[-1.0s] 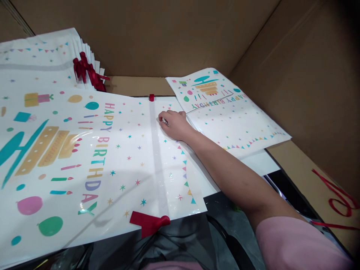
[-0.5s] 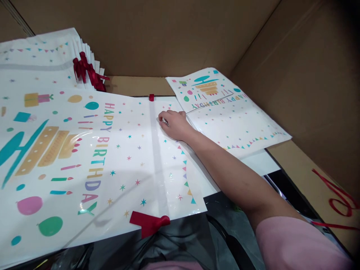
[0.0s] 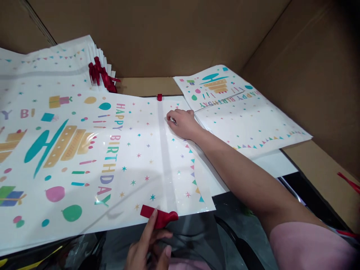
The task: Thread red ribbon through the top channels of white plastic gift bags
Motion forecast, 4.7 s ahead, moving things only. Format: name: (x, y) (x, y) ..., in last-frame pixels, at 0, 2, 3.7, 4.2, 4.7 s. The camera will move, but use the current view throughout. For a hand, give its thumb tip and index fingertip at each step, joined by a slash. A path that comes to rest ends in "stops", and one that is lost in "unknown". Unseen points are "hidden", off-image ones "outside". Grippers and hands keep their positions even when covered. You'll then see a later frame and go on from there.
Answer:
white birthday gift bag with red ribbon: (101, 148) (93, 163) (91, 165) (92, 167) (91, 156)
right hand: (170, 121)/(168, 122) (165, 119)/(166, 111) (164, 120)/(166, 110) (170, 118)/(177, 112) (125, 65)/(133, 65)

